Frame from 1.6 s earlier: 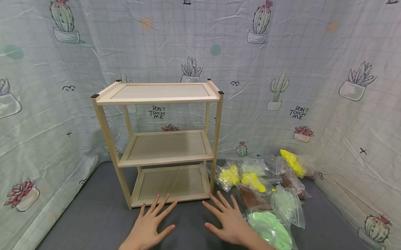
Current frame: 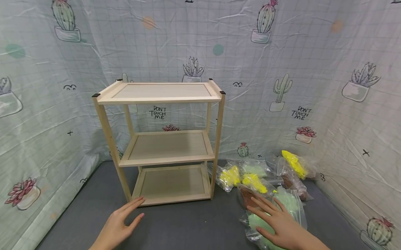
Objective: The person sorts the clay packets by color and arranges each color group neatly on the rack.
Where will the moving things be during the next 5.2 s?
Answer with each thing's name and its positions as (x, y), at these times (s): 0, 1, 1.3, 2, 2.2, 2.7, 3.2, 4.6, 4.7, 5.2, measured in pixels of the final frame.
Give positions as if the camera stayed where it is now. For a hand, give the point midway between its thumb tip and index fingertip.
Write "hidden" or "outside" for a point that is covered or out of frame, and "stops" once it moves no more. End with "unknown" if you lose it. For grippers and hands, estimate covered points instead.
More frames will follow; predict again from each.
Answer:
bright green clay packet: (265, 228) (265, 228) (265, 228) (265, 232) (265, 232) (264, 231) (263, 230) (253, 199) (254, 191) (256, 158)
left hand: (144, 208) (117, 183) (118, 182) (124, 183) stops
right hand: (249, 218) (275, 225) (273, 233) (269, 240) (267, 241) (264, 241) (262, 237) (258, 202) (259, 195) (266, 163)

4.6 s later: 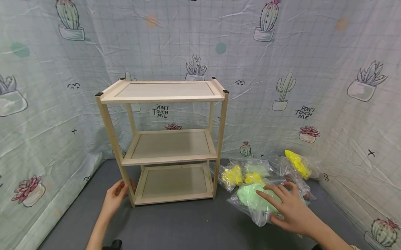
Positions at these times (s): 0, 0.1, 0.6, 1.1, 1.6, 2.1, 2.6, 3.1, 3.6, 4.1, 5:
bright green clay packet: (258, 200) (258, 192) (262, 158) (262, 108) (241, 82) (209, 84) (204, 89) (203, 89) (198, 86) (180, 83) (142, 82)
right hand: (261, 202) (262, 195) (270, 163) (276, 114) (260, 83) (225, 74) (217, 80) (202, 93) (189, 95) (173, 98) (136, 98)

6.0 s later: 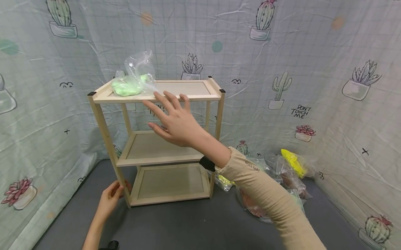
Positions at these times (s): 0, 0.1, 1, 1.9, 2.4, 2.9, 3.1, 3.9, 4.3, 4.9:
pale green clay packet: (296, 201) (296, 201) (296, 201) (296, 201) (296, 201) (291, 212) stops
right hand: (145, 112) (150, 115) (218, 142) (266, 189) (282, 200) (285, 207) (284, 208) (281, 210) (281, 213) (285, 213)

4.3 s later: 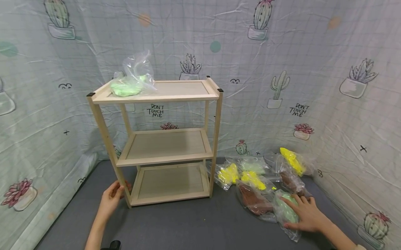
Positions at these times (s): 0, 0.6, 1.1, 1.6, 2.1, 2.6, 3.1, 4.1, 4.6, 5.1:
pale green clay packet: (287, 211) (289, 211) (291, 209) (292, 200) (283, 192) (275, 169) (264, 140) (238, 84) (213, 72) (203, 78)
right hand: (280, 211) (285, 211) (288, 209) (289, 200) (282, 193) (275, 172) (267, 143) (244, 77) (218, 66) (206, 72)

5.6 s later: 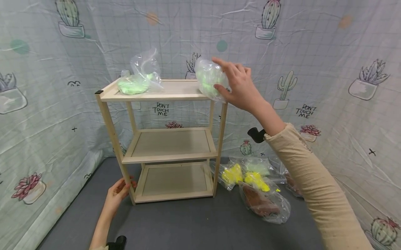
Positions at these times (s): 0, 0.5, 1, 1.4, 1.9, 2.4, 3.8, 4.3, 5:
pale green clay packet: (211, 80) (210, 80) (209, 81) (207, 81) (193, 82) (176, 81) (164, 81) stops
right hand: (212, 74) (210, 85) (212, 88) (208, 90) (191, 90) (170, 92) (168, 94) (186, 102) (220, 127)

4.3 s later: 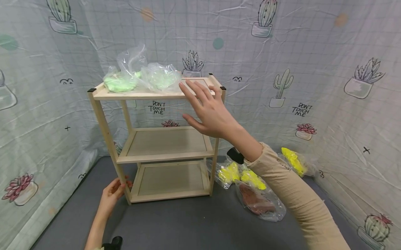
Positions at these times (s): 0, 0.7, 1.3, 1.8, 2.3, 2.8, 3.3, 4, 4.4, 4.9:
right hand: (180, 100) (215, 126) (239, 138) (254, 145) (259, 151) (261, 161) (257, 166) stops

